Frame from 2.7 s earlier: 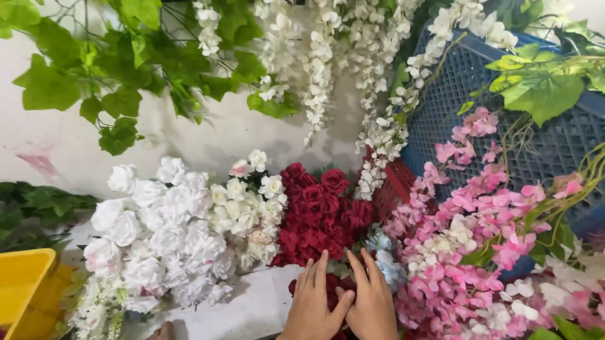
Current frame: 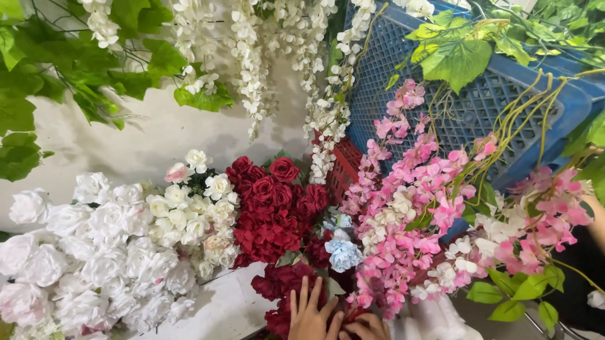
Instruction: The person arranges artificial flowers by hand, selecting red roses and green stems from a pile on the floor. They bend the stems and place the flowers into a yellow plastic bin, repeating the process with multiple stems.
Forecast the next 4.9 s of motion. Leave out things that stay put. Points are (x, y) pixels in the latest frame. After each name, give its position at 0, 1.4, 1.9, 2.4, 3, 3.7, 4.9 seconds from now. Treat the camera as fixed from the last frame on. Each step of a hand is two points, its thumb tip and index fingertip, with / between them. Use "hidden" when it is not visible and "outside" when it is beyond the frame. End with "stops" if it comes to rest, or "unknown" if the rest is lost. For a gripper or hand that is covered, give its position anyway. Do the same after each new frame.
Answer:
dark red artificial flower with long green stem: hidden (327, 292) (317, 297) (295, 271) (254, 261) (153, 303) (143, 316)
left hand: (342, 317)/(337, 301) (327, 312)/(322, 308) (309, 283)/(298, 274) (292, 308)/(289, 286) (250, 336)/(247, 306) (140, 305)/(151, 301) (124, 305)/(141, 305)
right hand: (340, 335)/(345, 329) (330, 283)/(337, 278) unknown

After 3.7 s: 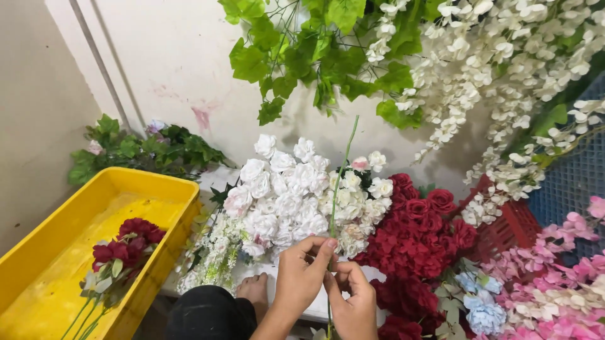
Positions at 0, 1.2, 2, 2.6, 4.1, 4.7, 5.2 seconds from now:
dark red artificial flower with long green stem: (331, 250) (321, 255) (332, 256) (357, 261) (353, 251) (358, 259) (360, 256)
left hand: (332, 246)/(336, 248) (321, 240)/(325, 247) (332, 252)/(339, 254) (350, 272)/(356, 271) (347, 278)/(359, 277) (352, 280)/(359, 273) (351, 281)/(354, 271)
right hand: (325, 276)/(326, 273) (322, 281)/(319, 271) (341, 276)/(337, 275) (363, 258)/(364, 250) (354, 256)/(341, 238) (354, 264)/(350, 252) (350, 263)/(352, 260)

